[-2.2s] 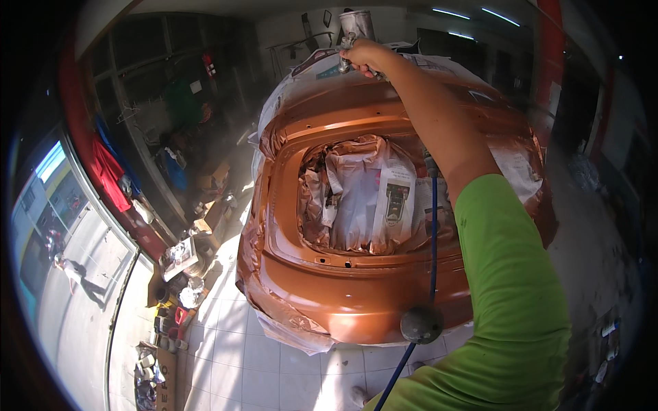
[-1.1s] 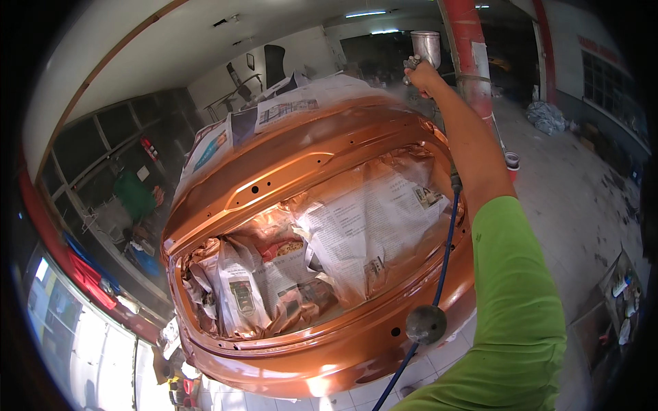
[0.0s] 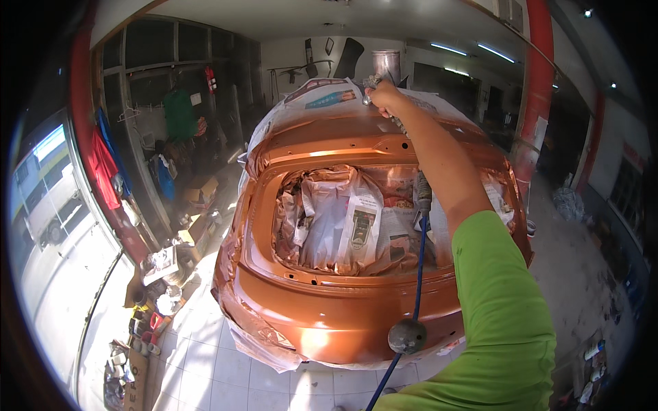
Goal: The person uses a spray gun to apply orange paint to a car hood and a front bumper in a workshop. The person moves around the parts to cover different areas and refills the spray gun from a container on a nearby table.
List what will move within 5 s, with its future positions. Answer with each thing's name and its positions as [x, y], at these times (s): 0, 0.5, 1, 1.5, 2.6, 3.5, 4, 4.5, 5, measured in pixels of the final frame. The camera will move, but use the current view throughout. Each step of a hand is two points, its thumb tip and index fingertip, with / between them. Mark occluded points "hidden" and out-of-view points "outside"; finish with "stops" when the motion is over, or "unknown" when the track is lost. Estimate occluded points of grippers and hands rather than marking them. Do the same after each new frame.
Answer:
metal spray gun with paint cup: [380, 80] [318, 83] [463, 96] [530, 124] [393, 91] [399, 109] [515, 130] [538, 155] [521, 155]
blue air hose with ball filter: [407, 336] [376, 354] [485, 331] [528, 299] [423, 391] [441, 392] [510, 341] [517, 321] [510, 360]
right hand: [361, 88]/[369, 94] [304, 95]/[311, 106] [453, 103]/[457, 111] [515, 124]/[521, 124] [373, 104]/[379, 111] [386, 123]/[394, 114] [504, 137]/[508, 135] [528, 158]/[535, 159] [504, 161]/[510, 159]

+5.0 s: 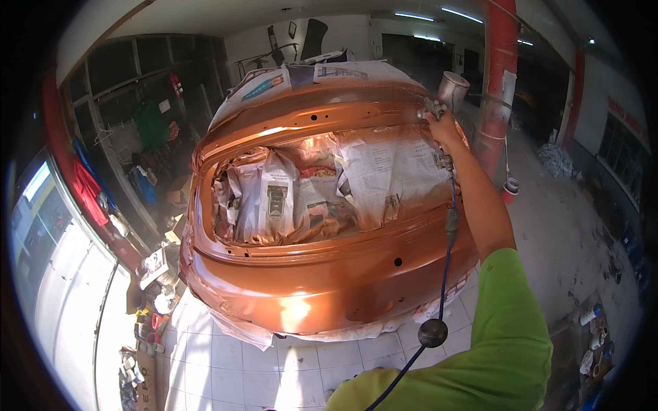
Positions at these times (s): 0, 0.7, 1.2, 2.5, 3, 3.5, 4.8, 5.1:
metal spray gun with paint cup: [442, 104] [214, 144] [199, 206] [447, 206] [505, 175] [485, 197] [212, 281] [330, 291]
blue air hose with ball filter: [433, 333] [290, 385] outside [426, 393] [496, 342] [472, 397] outside outside
right hand: [420, 113]/[431, 110] [206, 161]/[213, 153] [193, 225]/[197, 213] [440, 228]/[448, 223] [500, 187]/[505, 185] [480, 212]/[483, 209] [202, 291]/[209, 295] [315, 312]/[325, 304]

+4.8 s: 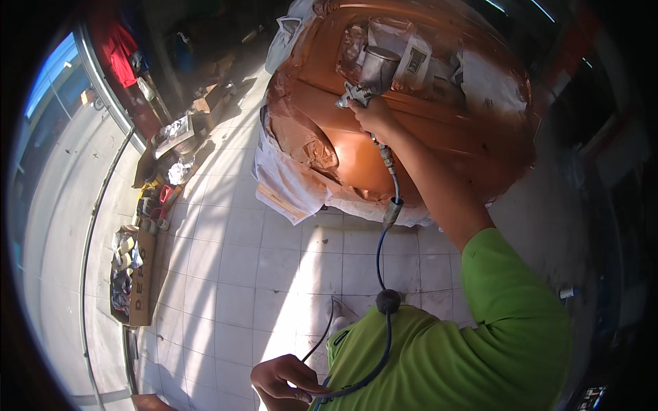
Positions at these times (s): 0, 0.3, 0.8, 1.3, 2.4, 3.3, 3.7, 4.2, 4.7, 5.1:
metal spray gun with paint cup: [366, 90] [474, 132] [545, 164] [558, 160] [459, 174] [438, 171] [505, 194] [542, 194] [520, 203] [471, 210]
blue air hose with ball filter: [388, 301] [441, 285] [514, 281] [510, 256] [374, 299] [365, 290] [417, 285] [436, 277] [417, 284] [376, 293]
left hand: [307, 401]/[313, 396] [340, 364]/[366, 351] [441, 307]/[456, 294] [443, 287]/[446, 281] [279, 290]/[284, 299] [283, 296]/[285, 303] [345, 286]/[342, 290] [359, 289]/[360, 290] [337, 296]/[337, 298] [291, 299]/[291, 301]
right hand: [347, 98]/[350, 105] [460, 144]/[462, 143] [535, 166]/[548, 166] [551, 162]/[554, 169] [442, 180]/[447, 176] [425, 183]/[429, 181] [496, 197]/[496, 200] [534, 194]/[532, 199] [512, 205]/[510, 209] [458, 214]/[462, 216]

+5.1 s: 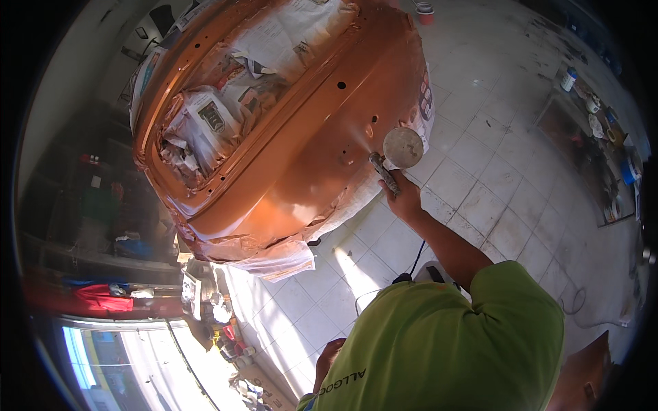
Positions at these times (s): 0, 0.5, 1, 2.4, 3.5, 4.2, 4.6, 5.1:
metal spray gun with paint cup: [388, 162] [303, 272] [359, 208] [417, 141] [362, 214] [447, 102] [449, 100] [384, 203]
blue air hose with ball filter: [405, 278] [376, 314] [403, 297] [417, 272] [380, 324] [434, 254] [431, 250] [406, 301]
left hand: [347, 345]/[350, 345] [339, 377]/[341, 377] [343, 365]/[345, 366] [354, 333]/[355, 333] [336, 383]/[337, 384] [377, 329]/[377, 328] [380, 330]/[380, 329] [347, 355]/[347, 355]
right hand: [380, 182]/[387, 176] [311, 286]/[305, 274] [354, 225]/[362, 223] [411, 157]/[418, 157] [354, 232]/[363, 231] [438, 113]/[443, 116] [441, 109]/[445, 114] [382, 218]/[387, 212]

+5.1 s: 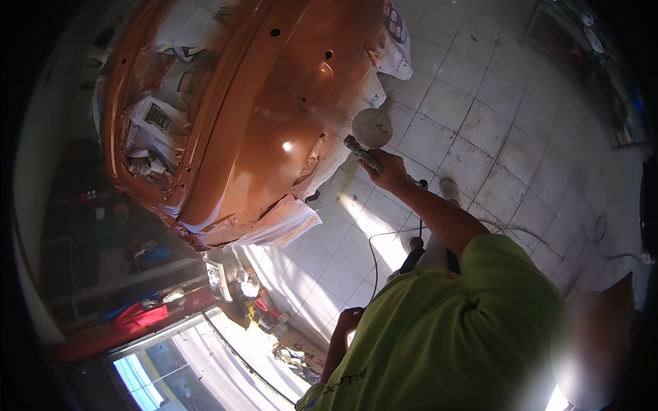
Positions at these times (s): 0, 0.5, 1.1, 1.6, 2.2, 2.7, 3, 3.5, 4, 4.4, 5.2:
metal spray gun with paint cup: [361, 145] [301, 234] [374, 122] [418, 22] [398, 71] [332, 203] [305, 224] [372, 129] [410, 35] [415, 19] [316, 231]
blue air hose with ball filter: [416, 244] [379, 284] [410, 247] [445, 182] [440, 205] [396, 240] [373, 286] [412, 247] [447, 187] [437, 174] [395, 257]
left hand: [364, 311]/[365, 311] [356, 343]/[358, 341] [358, 319]/[360, 318] [388, 272]/[389, 271] [383, 285]/[385, 282] [351, 330]/[352, 327] [347, 345]/[346, 342] [355, 316]/[356, 313] [388, 273]/[389, 271] [393, 268]/[393, 268] [334, 308]/[335, 306]
right hand: [361, 162]/[367, 153] [305, 248]/[312, 241] [371, 141]/[379, 139] [414, 32]/[420, 35] [396, 85]/[401, 85] [334, 218]/[339, 213] [309, 240]/[315, 235] [369, 147]/[376, 144] [408, 46]/[414, 50] [408, 28]/[413, 33] [320, 256]/[326, 248]

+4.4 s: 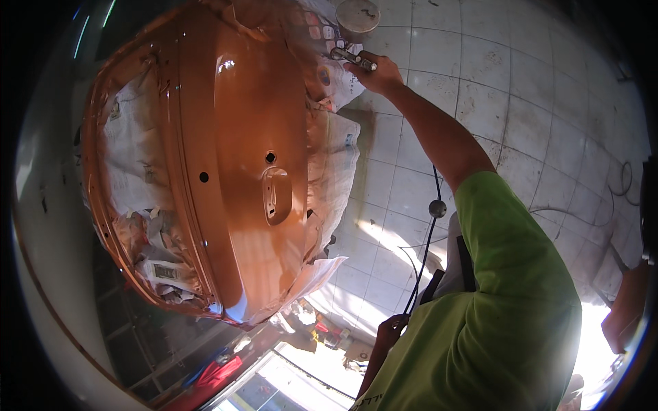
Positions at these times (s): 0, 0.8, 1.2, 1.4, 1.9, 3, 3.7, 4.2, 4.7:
metal spray gun with paint cup: [350, 46] [333, 302] [452, 325] [504, 334] [556, 350] [638, 278] [604, 318] [627, 298] [586, 346]
blue air hose with ball filter: [437, 209] [417, 285] [448, 312] [470, 322] [475, 303] [575, 213] [582, 225] [584, 251] [563, 283]
left hand: [406, 319]/[408, 316] [373, 338]/[374, 334] [396, 317]/[394, 313] [418, 319]/[416, 315] [468, 307]/[462, 301] [553, 173]/[544, 168] [571, 186]/[562, 180] [574, 233]/[567, 227] [573, 240]/[569, 230]
right hand: [345, 67]/[356, 64] [342, 319]/[347, 309] [450, 335]/[451, 326] [493, 342]/[503, 333] [551, 351]/[557, 349] unknown

